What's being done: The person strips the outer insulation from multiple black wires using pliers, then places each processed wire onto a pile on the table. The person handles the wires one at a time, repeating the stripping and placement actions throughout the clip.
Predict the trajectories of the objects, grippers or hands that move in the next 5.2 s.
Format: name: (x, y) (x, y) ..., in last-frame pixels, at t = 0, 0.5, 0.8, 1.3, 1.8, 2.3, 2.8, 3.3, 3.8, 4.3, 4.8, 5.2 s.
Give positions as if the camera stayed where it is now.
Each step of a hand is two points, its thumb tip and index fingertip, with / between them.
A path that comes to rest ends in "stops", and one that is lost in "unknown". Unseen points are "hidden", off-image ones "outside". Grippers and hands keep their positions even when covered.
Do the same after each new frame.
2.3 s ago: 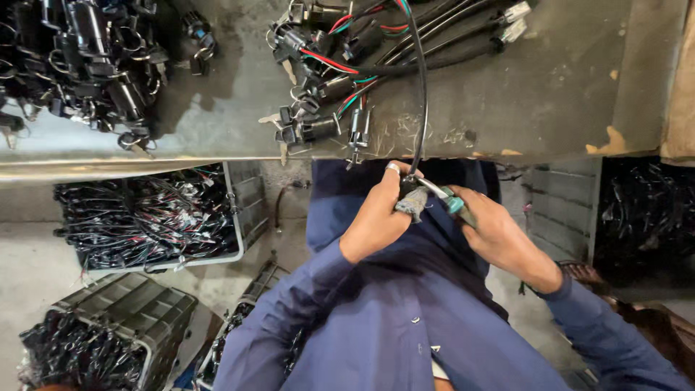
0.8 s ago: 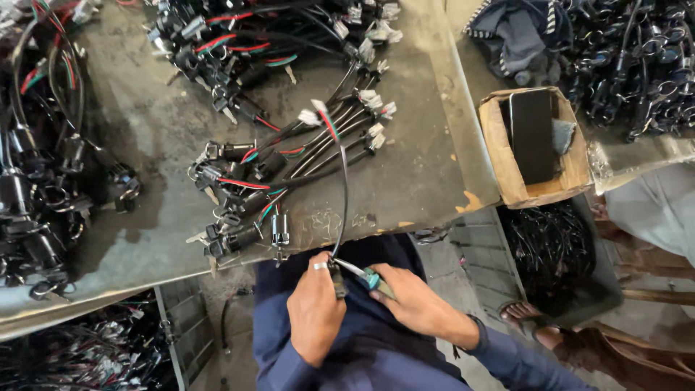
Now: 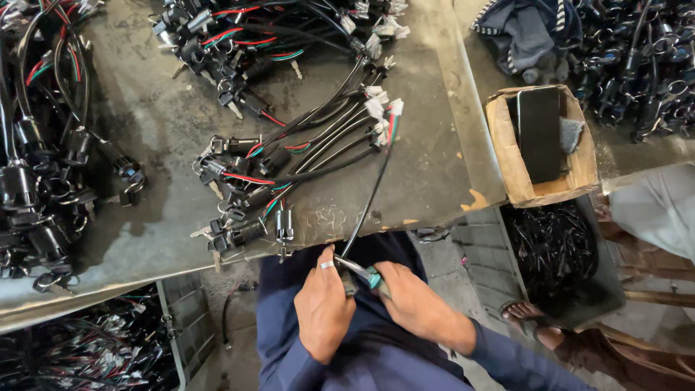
teal-handled needle-nose pliers: (372, 279) (388, 276) (383, 275) (386, 273) (393, 272) (396, 281) (391, 278) (394, 230) (367, 182) (364, 166) stops
key switch with black cable: (367, 206) (372, 217) (357, 217) (354, 204) (360, 209) (371, 222) (363, 204) (160, 297) hidden hidden hidden hidden
key switch with black cable: (291, 178) (291, 178) (291, 178) (291, 178) (291, 178) (291, 178) (291, 178) (291, 178) (266, 145) (419, 244) (434, 252) (412, 216)
left hand: (342, 281)/(330, 243) (363, 297)/(375, 263) (365, 288)/(363, 259) (350, 289)/(341, 249) (360, 282)/(356, 246) (368, 311)/(378, 269) (355, 286)/(343, 248) (150, 237)/(143, 212) (205, 160)/(206, 129) (389, 292)/(395, 280) (390, 302)/(397, 279) (372, 280)/(376, 270)
right hand: (379, 291)/(376, 273) (387, 275)/(376, 266) (384, 280)/(366, 260) (398, 285)/(382, 260) (408, 286)/(388, 264) (389, 281)/(372, 269) (392, 287)/(388, 267) (389, 242)/(388, 217) (382, 208)/(368, 189) (525, 150)/(494, 155) (551, 173)/(515, 206) (402, 222)/(387, 236)

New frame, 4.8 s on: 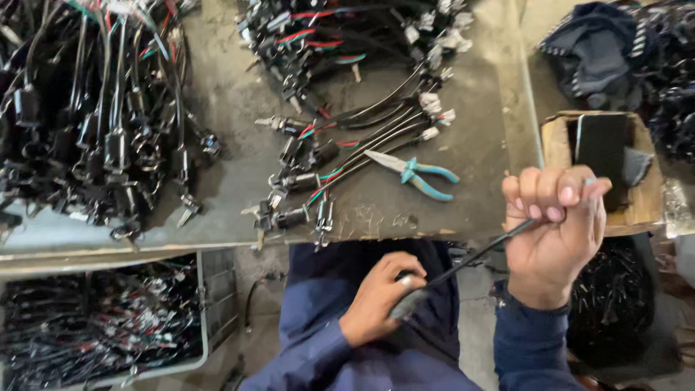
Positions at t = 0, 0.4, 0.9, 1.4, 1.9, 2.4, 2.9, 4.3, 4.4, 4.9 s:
teal-handled needle-nose pliers: (408, 169) (408, 169) (408, 169) (408, 169) (408, 169) (408, 169) (409, 171) (414, 271) (412, 277) (405, 278)
key switch with black cable: (467, 262) (449, 224) (433, 244) (444, 250) (395, 210) (422, 234) (391, 192) (395, 207) stops
left hand: (415, 304)/(425, 282) (400, 281)/(405, 271) (377, 274)/(385, 254) (380, 302)/(393, 263) (370, 271)/(370, 245) (402, 283)/(407, 266) (365, 255)/(367, 247) (372, 282)/(373, 258) (372, 284)/(374, 267) (366, 285)/(361, 259)
right hand: (604, 195)/(560, 224) (440, 225)/(422, 237) (412, 262)/(408, 252) (395, 277)/(400, 275) (391, 286)/(381, 262) (405, 286)/(400, 275) (409, 197)/(426, 163) (426, 289)/(413, 258) (427, 287)/(415, 267) (412, 288)/(405, 272)

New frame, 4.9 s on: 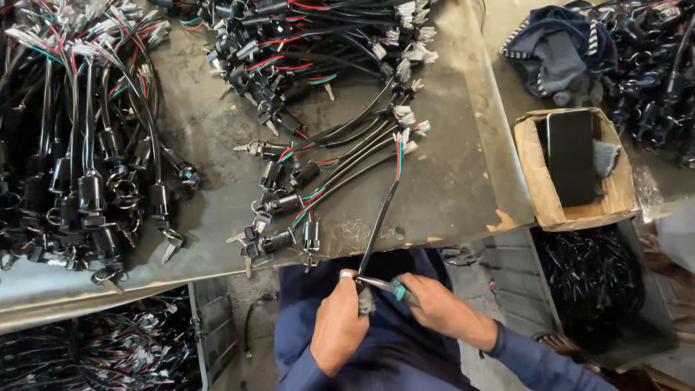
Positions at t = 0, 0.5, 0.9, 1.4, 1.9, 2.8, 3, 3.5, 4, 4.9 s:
teal-handled needle-nose pliers: (399, 289) (393, 298) (414, 299) (396, 210) (400, 174) stops
key switch with black cable: (379, 223) (384, 234) (417, 247) (133, 165) hidden hidden hidden hidden hidden hidden
key switch with black cable: (329, 133) (329, 133) (329, 133) (329, 133) (326, 166) (455, 267) (428, 262) (431, 245) (436, 272) (431, 262)
left hand: (359, 301)/(352, 275) (354, 306)/(350, 273) (385, 328)/(396, 294) (175, 172)/(114, 139) (302, 217)/(294, 201) (409, 312)/(413, 296) (394, 301)/(398, 289) (381, 288)/(385, 268) (378, 302)/(378, 272) (374, 299)/(375, 268)
right hand: (406, 299)/(397, 283) (399, 314)/(394, 301) (401, 300)/(392, 288) (404, 228)/(406, 195) (391, 221)/(381, 196) (565, 186)/(534, 218) (491, 198)/(469, 217) (404, 276)/(399, 267) (389, 294)/(389, 280) (373, 282)/(377, 276)

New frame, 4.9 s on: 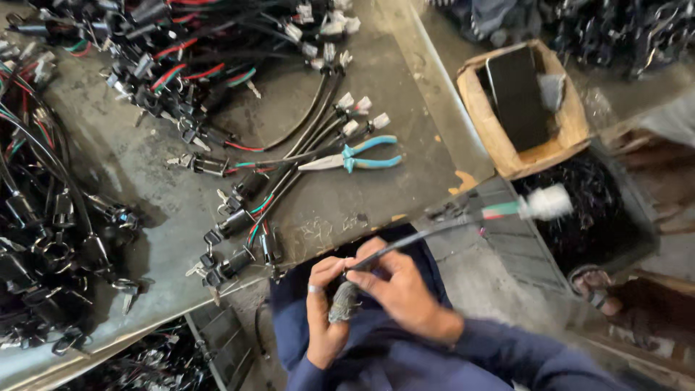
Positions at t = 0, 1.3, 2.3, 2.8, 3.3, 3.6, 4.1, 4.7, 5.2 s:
teal-handled needle-nose pliers: (349, 160) (349, 160) (348, 156) (376, 172) (381, 283) (383, 274) (387, 261) (387, 260) (384, 270)
key switch with black cable: (402, 242) (365, 222) (344, 197) (339, 194) (392, 228) (401, 223) (350, 207) (347, 200) (350, 206)
left hand: (353, 294)/(345, 265) (372, 292)/(363, 269) (330, 267)/(328, 259) (316, 266)/(317, 262) (357, 293)/(354, 269) (342, 289)/(350, 276) (349, 282)/(341, 270) (349, 283)/(337, 261) (343, 292)/(327, 260)
right hand: (346, 279)/(350, 271) (377, 295)/(370, 283) (354, 187)/(357, 142) (372, 191)/(388, 167) (392, 297)/(371, 271) (396, 283)/(372, 263) (405, 265)/(386, 250) (396, 269)/(385, 258) (385, 284)/(385, 268)

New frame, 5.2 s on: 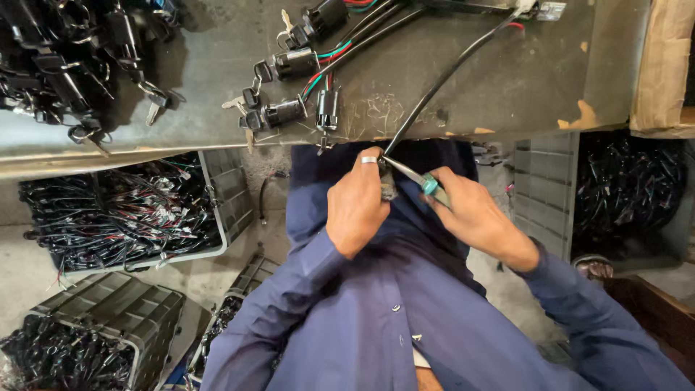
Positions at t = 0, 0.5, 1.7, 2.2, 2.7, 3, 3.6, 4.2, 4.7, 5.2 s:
teal-handled needle-nose pliers: (429, 185) (427, 201) (443, 179) (433, 96) (436, 46) stops
key switch with black cable: (429, 96) (440, 112) (271, 212) hidden hidden hidden hidden hidden hidden hidden
key switch with black cable: outside outside outside outside (484, 117) (485, 173) (481, 148) (491, 147) (503, 156) (494, 133)
left hand: (378, 189)/(377, 150) (398, 191)/(395, 161) (265, 196)/(283, 175) (276, 7)/outside (395, 180)/(413, 155) (428, 215)/(431, 194) (413, 196)/(417, 190) (395, 196)/(400, 165) (403, 201)/(407, 165) (395, 189)/(389, 160)
right hand: (426, 198)/(432, 182) (413, 203)/(413, 184) (430, 186)/(437, 170) (445, 119)/(448, 73) (556, 26)/(479, 11) (638, 78)/(577, 108) (586, 88)/(529, 107) (434, 175)/(436, 161) (416, 185)/(421, 170) (404, 188)/(412, 148)

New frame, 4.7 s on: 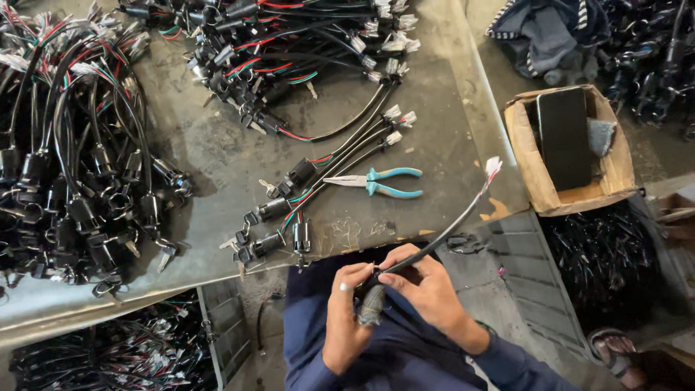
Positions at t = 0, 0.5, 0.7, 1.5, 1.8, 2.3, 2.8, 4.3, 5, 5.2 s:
teal-handled needle-nose pliers: (371, 182) (371, 182) (371, 182) (371, 182) (371, 182) (418, 213) (399, 289) (403, 275) stops
key switch with black cable: (426, 250) (414, 237) (375, 209) (400, 227) (410, 218) (361, 195) (408, 234) (379, 212) stops
left hand: (377, 298)/(371, 267) (368, 288)/(356, 266) (355, 276)/(348, 259) (374, 279)/(382, 264) (374, 270)/(370, 251) (337, 262)/(341, 257) (371, 296)/(371, 276) (363, 284)/(353, 263) (364, 284)/(355, 263) (359, 291)/(351, 262)
right hand: (385, 282)/(387, 269) (375, 287)/(376, 252) (376, 296)/(368, 269) (385, 294)/(378, 283) (380, 295)/(372, 270) (406, 247)/(414, 218) (404, 299)/(388, 273) (413, 287)/(403, 269) (407, 286)/(397, 271) (408, 283)/(402, 266)

